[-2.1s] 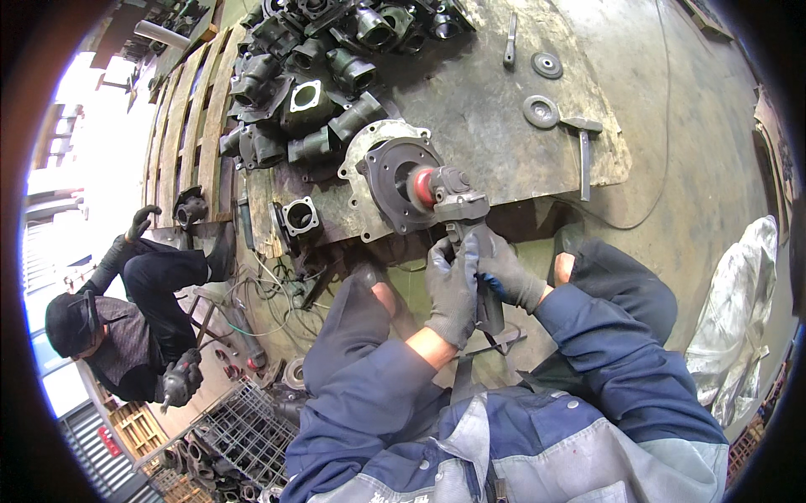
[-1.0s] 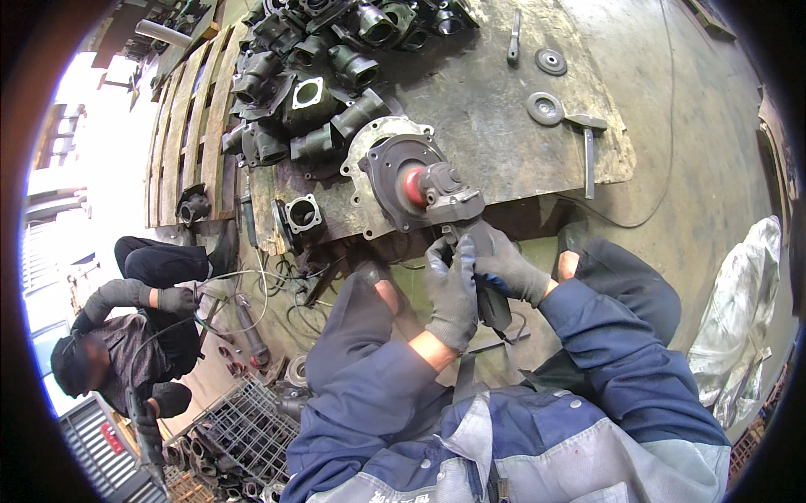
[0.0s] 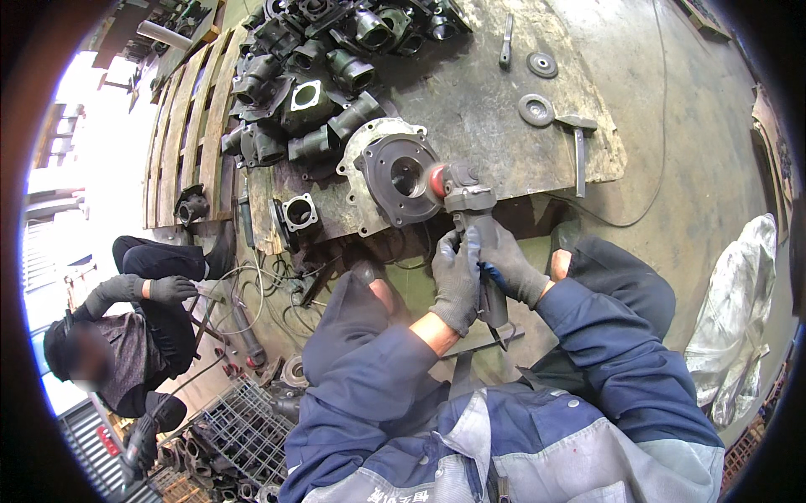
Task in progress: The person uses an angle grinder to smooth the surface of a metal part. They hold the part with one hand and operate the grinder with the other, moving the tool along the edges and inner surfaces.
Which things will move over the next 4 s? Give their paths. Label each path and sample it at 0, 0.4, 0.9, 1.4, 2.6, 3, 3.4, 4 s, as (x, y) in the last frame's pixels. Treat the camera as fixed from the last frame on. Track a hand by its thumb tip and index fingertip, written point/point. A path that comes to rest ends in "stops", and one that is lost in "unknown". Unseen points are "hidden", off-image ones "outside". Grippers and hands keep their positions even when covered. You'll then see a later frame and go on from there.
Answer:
grey angle grinder with red wire brush: (477, 235) (513, 195) (573, 147) (591, 145) (562, 157) (531, 183) (499, 225) (484, 222)
dark flanged metal pipe casting: (402, 180) (402, 180) (403, 172) (386, 178) (391, 183) stops
left hand: (471, 229)/(471, 230) (494, 217)/(487, 201) (428, 213)/(412, 185) (373, 165)/(371, 167) (339, 181)/(328, 177) (508, 226)/(507, 213) (500, 217)/(516, 215) (465, 199)/(490, 192)
right hand: (469, 243)/(467, 225) (500, 206)/(501, 182) (570, 141)/(543, 133) (587, 147)/(562, 139) (558, 170)/(540, 162) (521, 206)/(513, 182) (490, 254)/(488, 207) (475, 251)/(474, 195)

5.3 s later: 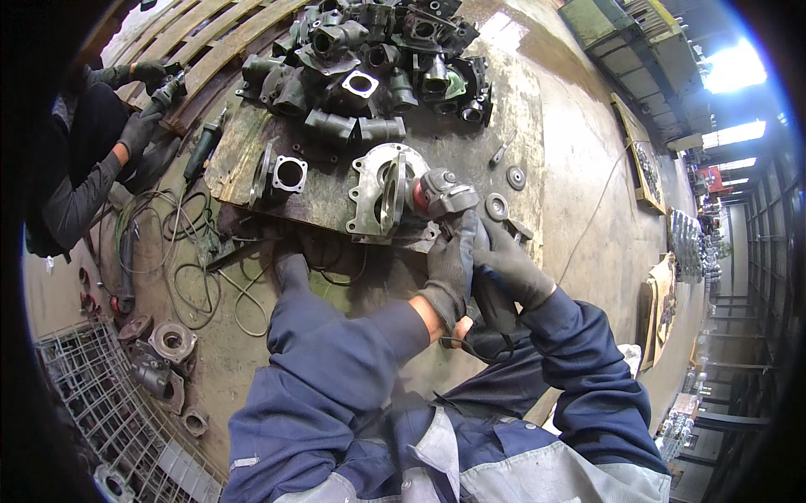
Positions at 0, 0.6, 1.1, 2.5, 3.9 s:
grey angle grinder with red wire brush: (475, 241) (475, 262) (482, 270) (490, 251) (476, 233)
left hand: (469, 213)/(476, 222) (471, 241)/(481, 239) (483, 251)/(489, 249) (491, 230)/(494, 231) (469, 202)/(481, 214)
right hand: (466, 253)/(467, 219) (473, 276)/(468, 240) (479, 286)/(477, 252) (482, 264)/(483, 233) (471, 239)/(468, 209)

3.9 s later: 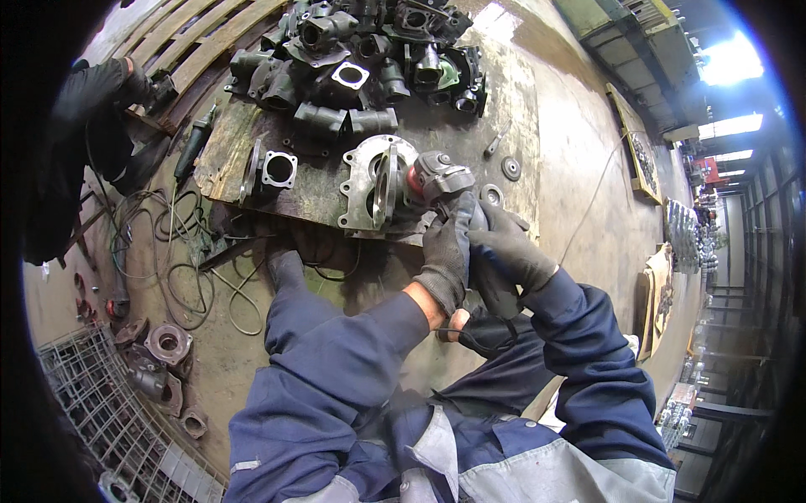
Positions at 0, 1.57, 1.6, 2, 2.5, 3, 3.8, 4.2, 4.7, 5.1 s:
grey angle grinder with red wire brush: (471, 226) (496, 279) (495, 279) (481, 266) (485, 243) (472, 227) (470, 229) (478, 257) (489, 272) (488, 261)
left hand: (463, 195)/(476, 206) (502, 261)/(505, 264) (502, 262)/(504, 264) (484, 248)/(487, 246) (486, 216)/(491, 220) (467, 197)/(479, 206) (462, 201)/(475, 213) (474, 235)/(481, 235) (494, 257)/(499, 262) (490, 240)/(496, 243)
right hand: (466, 232)/(462, 202) (487, 296)/(487, 263) (487, 296)/(486, 262) (476, 282)/(477, 245) (481, 251)/(480, 220) (466, 234)/(465, 207) (461, 238)/(461, 207) (473, 271)/(468, 234) (483, 289)/(480, 256) (481, 275)/(480, 241)

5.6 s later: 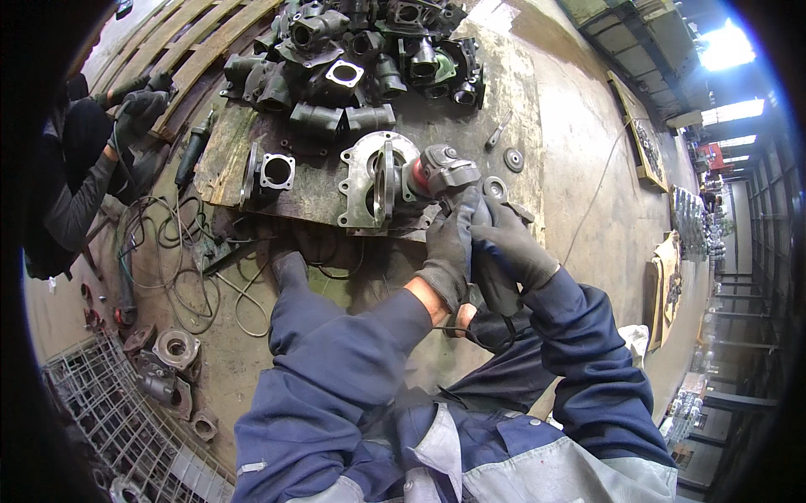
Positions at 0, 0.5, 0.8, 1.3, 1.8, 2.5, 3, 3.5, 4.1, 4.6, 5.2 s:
grey angle grinder with red wire brush: (475, 221) (478, 249) (491, 262) (489, 237) (471, 224) (481, 259) (494, 266) (488, 240) (480, 228) (470, 227) (489, 259)
left hand: (465, 190)/(478, 197) (475, 229)/(482, 230) (491, 244)/(497, 242) (485, 210)/(494, 216) (469, 201)/(474, 203) (475, 239)/(485, 236) (497, 249)/(498, 249) (485, 212)/(493, 215) (479, 200)/(483, 203) (467, 205)/(468, 203) (488, 242)/(494, 240)
right hand: (468, 230)/(466, 197) (472, 266)/(468, 227) (485, 280)/(482, 246) (481, 247)/(479, 217) (464, 237)/(461, 203) (477, 277)/(473, 237) (487, 282)/(485, 250) (482, 249)/(480, 216) (473, 235)/(471, 205) (461, 241)/(460, 205) (484, 277)/(482, 241)

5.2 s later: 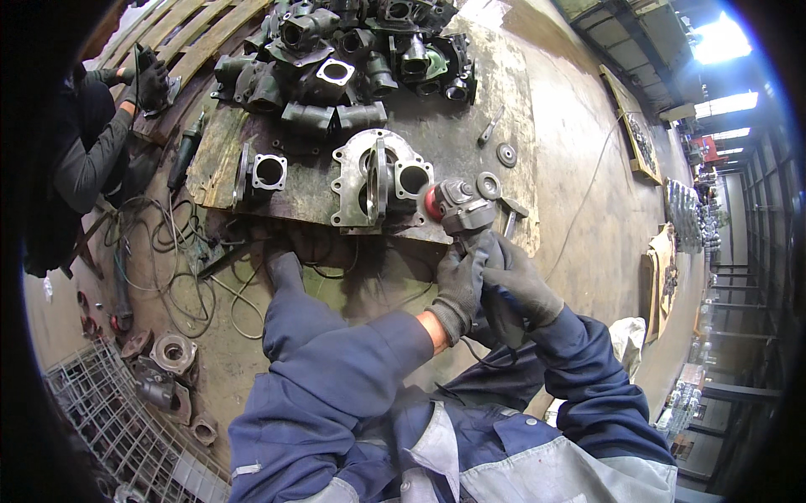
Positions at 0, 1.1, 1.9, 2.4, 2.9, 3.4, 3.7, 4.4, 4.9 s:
grey angle grinder with red wire brush: (484, 255) (480, 243) (463, 226) (482, 248) (500, 216) (536, 209) (543, 212) (535, 216) (475, 240)
dark flanged metal pipe casting: (399, 187) (399, 187) (399, 187) (399, 187) (399, 187) (399, 187) (384, 189) (404, 197) (464, 193)
left hand: (483, 237)/(488, 236) (481, 214)/(489, 219) (455, 202)/(468, 209) (492, 238)/(487, 235) (508, 242)/(485, 209) (389, 187)/(357, 166) (365, 202)/(354, 194) (381, 148)/(370, 172) (451, 237)/(454, 255)
right hand: (479, 273)/(476, 237) (477, 251)/(473, 220) (456, 239)/(453, 206) (473, 264)/(477, 233) (495, 220)/(489, 203) (536, 211)/(517, 198) (544, 213)/(530, 203) (532, 218)/(518, 202) (469, 244)/(462, 220)

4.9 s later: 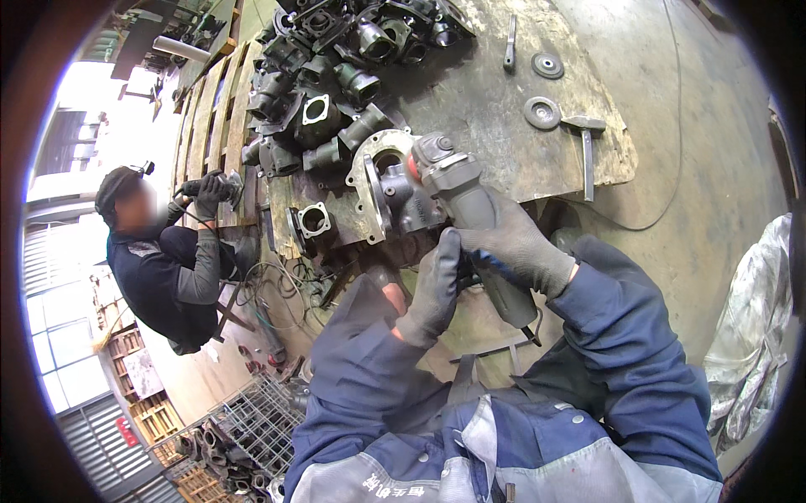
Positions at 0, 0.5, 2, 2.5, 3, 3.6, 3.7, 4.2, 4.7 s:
grey angle grinder with red wire brush: (476, 220) (455, 231) (466, 210) (515, 178) (516, 171) (501, 224) (496, 236) (470, 230) (456, 229)
left hand: (444, 229)/(471, 240) (433, 221)/(458, 220) (386, 225)/(401, 218) (406, 221)/(390, 201) (380, 177)/(382, 195) (439, 213)/(456, 233) (467, 221)/(484, 241) (460, 209)/(475, 225) (446, 211)/(459, 206)
right hand: (456, 235)/(460, 200) (446, 246)/(457, 210) (441, 219)/(455, 187) (483, 179)/(487, 147) (489, 168)/(495, 148) (478, 228)/(483, 208) (476, 238)/(478, 217) (455, 237)/(459, 217) (445, 237)/(442, 212)

